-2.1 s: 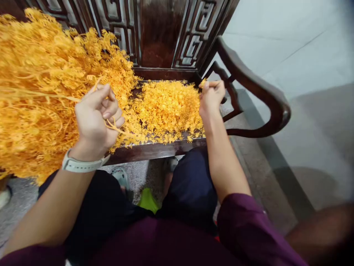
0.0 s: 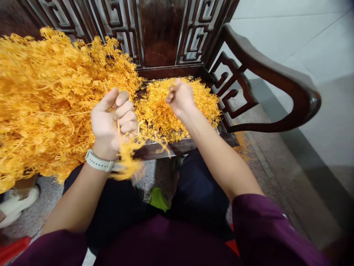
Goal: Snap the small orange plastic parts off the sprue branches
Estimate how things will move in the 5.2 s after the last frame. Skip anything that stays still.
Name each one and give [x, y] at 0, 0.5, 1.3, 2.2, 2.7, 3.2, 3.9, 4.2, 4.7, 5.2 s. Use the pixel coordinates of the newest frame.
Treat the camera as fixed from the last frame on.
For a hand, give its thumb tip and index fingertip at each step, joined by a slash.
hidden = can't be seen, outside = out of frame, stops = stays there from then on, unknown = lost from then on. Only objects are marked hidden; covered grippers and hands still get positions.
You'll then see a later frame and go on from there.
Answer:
orange plastic sprue branch: [128, 148] [126, 135] [139, 109] [133, 125] [145, 113] [140, 118] [147, 111] [153, 111] [159, 113] [156, 117]
left hand: [115, 87]/[115, 107] [94, 88]/[100, 104] [113, 91]/[113, 104] [102, 89]/[104, 103] [128, 98]/[126, 112] [118, 95]/[114, 112] [131, 99]/[127, 113] [145, 101]/[136, 115] [154, 111]/[140, 122] [155, 116]/[140, 129]
right hand: [177, 70]/[176, 87] [184, 78]/[187, 78] [158, 86]/[161, 99] [153, 108]/[152, 116] [159, 89]/[168, 97] [183, 83]/[180, 82] [162, 82]/[169, 94] [166, 76]/[173, 92] [163, 81]/[176, 91] [166, 88]/[178, 91]

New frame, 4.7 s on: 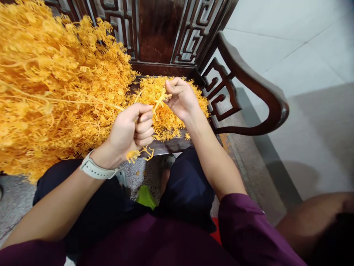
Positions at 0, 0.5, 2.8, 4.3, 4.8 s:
orange plastic sprue branch: [155, 109] [150, 114] hidden [81, 92] [188, 166]
right hand: [160, 76]/[172, 89] [162, 84]/[174, 89] [147, 186]/[148, 183] [298, 29]/outside [191, 176]/[184, 184]

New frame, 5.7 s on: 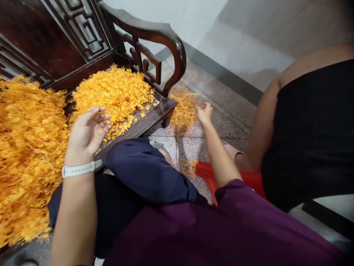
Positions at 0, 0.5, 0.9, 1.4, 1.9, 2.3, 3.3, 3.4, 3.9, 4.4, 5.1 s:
orange plastic sprue branch: hidden hidden hidden outside outside outside [155, 101] [155, 110] [128, 115] [84, 146] [85, 139]
left hand: [100, 109]/[101, 110] [82, 123]/[84, 127] outside outside outside outside outside [29, 128]/[17, 100] [74, 107]/[83, 113] [59, 114]/[76, 113] [69, 111]/[85, 122]
right hand: [195, 104]/[197, 103] [161, 150]/[160, 149] [83, 152]/[81, 152] outside outside outside [137, 85]/[143, 99] [138, 87]/[143, 102] [155, 61]/[149, 94] [78, 121]/[75, 116] [66, 126]/[88, 132]

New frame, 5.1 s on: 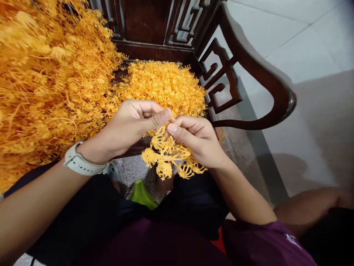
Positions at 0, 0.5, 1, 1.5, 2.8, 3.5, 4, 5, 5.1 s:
orange plastic sprue branch: [169, 151] [172, 169] [176, 136] [178, 129] [240, 112] [185, 130] [177, 125] [182, 134] [183, 132]
left hand: [182, 110]/[168, 123] [158, 82]/[146, 70] [174, 129]/[170, 119] [167, 108]/[159, 109] [126, 65]/[125, 65] [182, 123]/[170, 123] [172, 100]/[160, 115] [159, 92]/[156, 100] [153, 85]/[148, 94]
right hand: [168, 129]/[169, 140] [172, 150]/[175, 157] [177, 133]/[185, 131] [186, 125]/[185, 130] [267, 92]/[252, 107] [185, 119]/[188, 126] [179, 111]/[183, 120] [186, 115]/[189, 123] [188, 116]/[190, 123]

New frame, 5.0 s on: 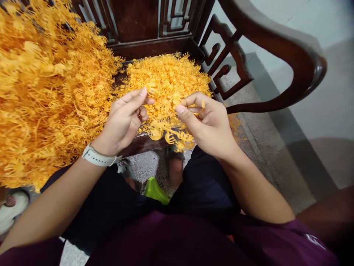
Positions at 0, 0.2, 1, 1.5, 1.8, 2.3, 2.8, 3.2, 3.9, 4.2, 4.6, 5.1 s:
orange plastic sprue branch: [174, 126] [176, 124] [170, 128] [162, 136] [157, 138] [166, 136] [171, 134] [167, 131] [176, 124] [178, 121] [171, 124] [158, 128]
left hand: [148, 88]/[148, 96] [141, 83]/[141, 92] [165, 101]/[157, 115] [145, 84]/[143, 102] [133, 93]/[124, 95] [144, 79]/[143, 70] [180, 109]/[173, 109] [173, 100]/[167, 95] [146, 79]/[146, 78] [165, 93]/[155, 110] [151, 84]/[149, 104] [137, 82]/[130, 97]
right hand: [173, 106]/[182, 114] [175, 106]/[184, 114] [166, 117]/[176, 119] [152, 122]/[166, 123] [142, 130]/[158, 130] [164, 118]/[171, 129] [175, 120]/[174, 126] [171, 108]/[173, 118] [184, 99]/[189, 110] [188, 100]/[192, 110] [178, 109]/[186, 120] [158, 111]/[171, 122]

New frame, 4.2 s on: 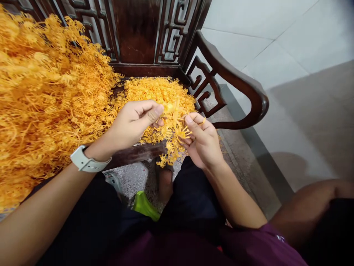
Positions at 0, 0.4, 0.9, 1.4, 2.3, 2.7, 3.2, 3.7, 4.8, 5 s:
orange plastic sprue branch: [175, 132] [170, 134] [159, 136] [186, 120] [186, 131] [178, 129] [180, 134] [178, 140] [182, 136] [180, 135]
left hand: [166, 109]/[158, 122] [155, 101]/[153, 116] [142, 98]/[138, 110] [104, 68]/[97, 71] [132, 104]/[131, 86] [167, 116]/[166, 109] [177, 128]/[167, 119] [178, 130]/[167, 126] [173, 122]/[163, 123] [176, 123]/[163, 124]
right hand: [184, 116]/[185, 124] [177, 122]/[181, 131] [163, 123]/[170, 132] [196, 102]/[198, 113] [197, 107]/[196, 118] [185, 116]/[187, 117] [185, 122]/[190, 104] [177, 127]/[189, 120] [182, 118]/[200, 121] [180, 120]/[203, 123]

